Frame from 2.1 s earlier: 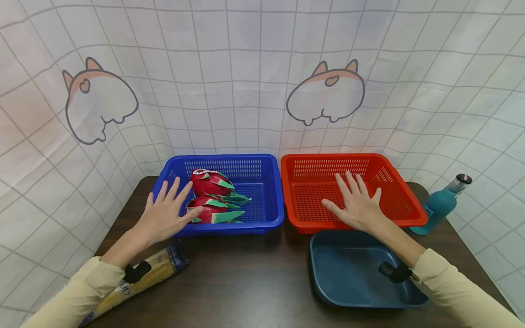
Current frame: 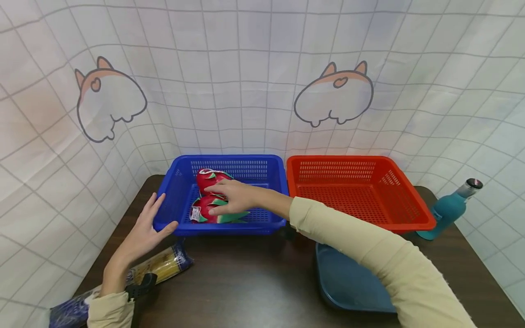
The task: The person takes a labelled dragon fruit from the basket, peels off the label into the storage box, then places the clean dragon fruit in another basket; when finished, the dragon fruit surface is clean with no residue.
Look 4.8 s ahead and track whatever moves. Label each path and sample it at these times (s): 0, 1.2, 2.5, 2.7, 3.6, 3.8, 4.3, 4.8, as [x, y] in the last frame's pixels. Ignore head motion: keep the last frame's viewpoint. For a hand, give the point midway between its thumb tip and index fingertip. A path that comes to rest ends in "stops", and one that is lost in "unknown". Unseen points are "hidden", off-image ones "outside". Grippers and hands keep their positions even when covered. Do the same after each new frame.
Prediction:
red dragon fruit: [213, 210] [213, 212] [212, 210] [212, 208] [210, 191] [207, 189] [203, 197] [209, 223]
white and red fruit label: [196, 214] [197, 214] [195, 210] [196, 208] [195, 182] [193, 177] [191, 187] [196, 211]
right hand: [210, 200] [205, 204] [206, 199] [207, 197] [211, 174] [212, 170] [212, 178] [219, 199]

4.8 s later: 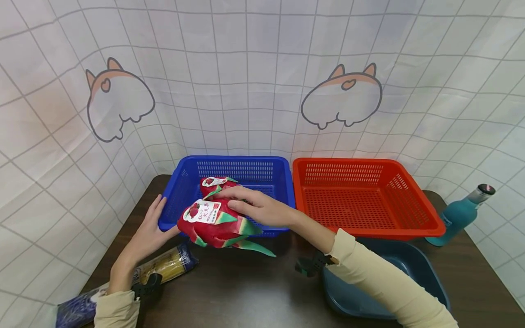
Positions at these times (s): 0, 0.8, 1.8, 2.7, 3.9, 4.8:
red dragon fruit: [215, 224] [244, 270] [248, 271] [250, 271] [250, 276] [256, 275]
white and red fruit label: [203, 212] [228, 262] [238, 259] [240, 259] [238, 264] [243, 263]
right hand: [225, 200] [243, 246] [250, 246] [256, 248] [244, 254] [239, 253]

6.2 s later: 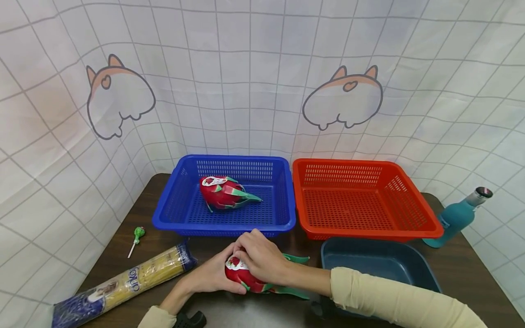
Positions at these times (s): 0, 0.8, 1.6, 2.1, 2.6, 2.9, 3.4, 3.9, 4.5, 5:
white and red fruit label: [238, 263] [235, 262] [257, 251] [327, 257] [342, 272] [343, 273] [338, 274] stops
right hand: [236, 250] [235, 249] [254, 236] [318, 245] [331, 257] [332, 261] [329, 263] [328, 266] [327, 263] [348, 257]

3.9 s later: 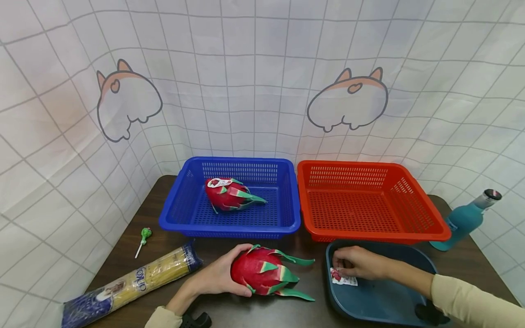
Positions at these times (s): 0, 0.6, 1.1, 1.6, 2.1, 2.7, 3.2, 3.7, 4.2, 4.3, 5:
red dragon fruit: [260, 271] [260, 270] [260, 270] [260, 271] [260, 270] [262, 271] [263, 274] [262, 270] [268, 253] [273, 243] [335, 187]
left hand: [253, 262] [253, 262] [253, 262] [253, 262] [255, 262] [260, 264] [264, 267] [263, 265] [271, 247] [275, 238] [332, 183]
right hand: [333, 269] [332, 266] [353, 259] [409, 213] [411, 212] [415, 214] stops

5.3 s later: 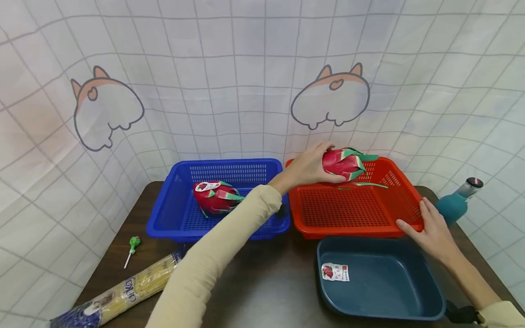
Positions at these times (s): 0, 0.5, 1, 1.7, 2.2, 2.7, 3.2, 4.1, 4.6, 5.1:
red dragon fruit: [341, 164] [340, 172] [342, 185] [339, 189] [338, 189] [329, 188] stops
left hand: [336, 163] [335, 169] [338, 181] [330, 182] [334, 179] [335, 174] unknown
right hand: [403, 207] [402, 207] [404, 207] [404, 207] [404, 207] [403, 207] [402, 208] [364, 204] [340, 202] [307, 192]

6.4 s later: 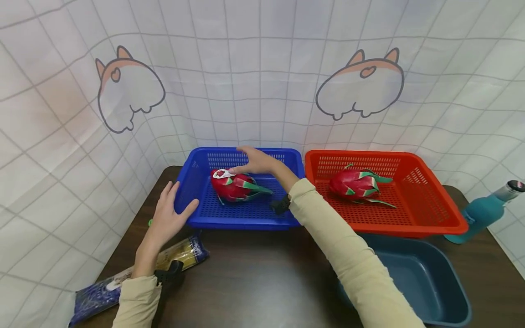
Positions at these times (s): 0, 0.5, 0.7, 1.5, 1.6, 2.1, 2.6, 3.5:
red dragon fruit: [233, 186] [233, 186] [232, 186] [232, 186] [232, 186] [233, 187] [234, 183] [216, 198]
right hand: [233, 160] [227, 168] [226, 171] [227, 178] [227, 178] [227, 180] [228, 174] [216, 184]

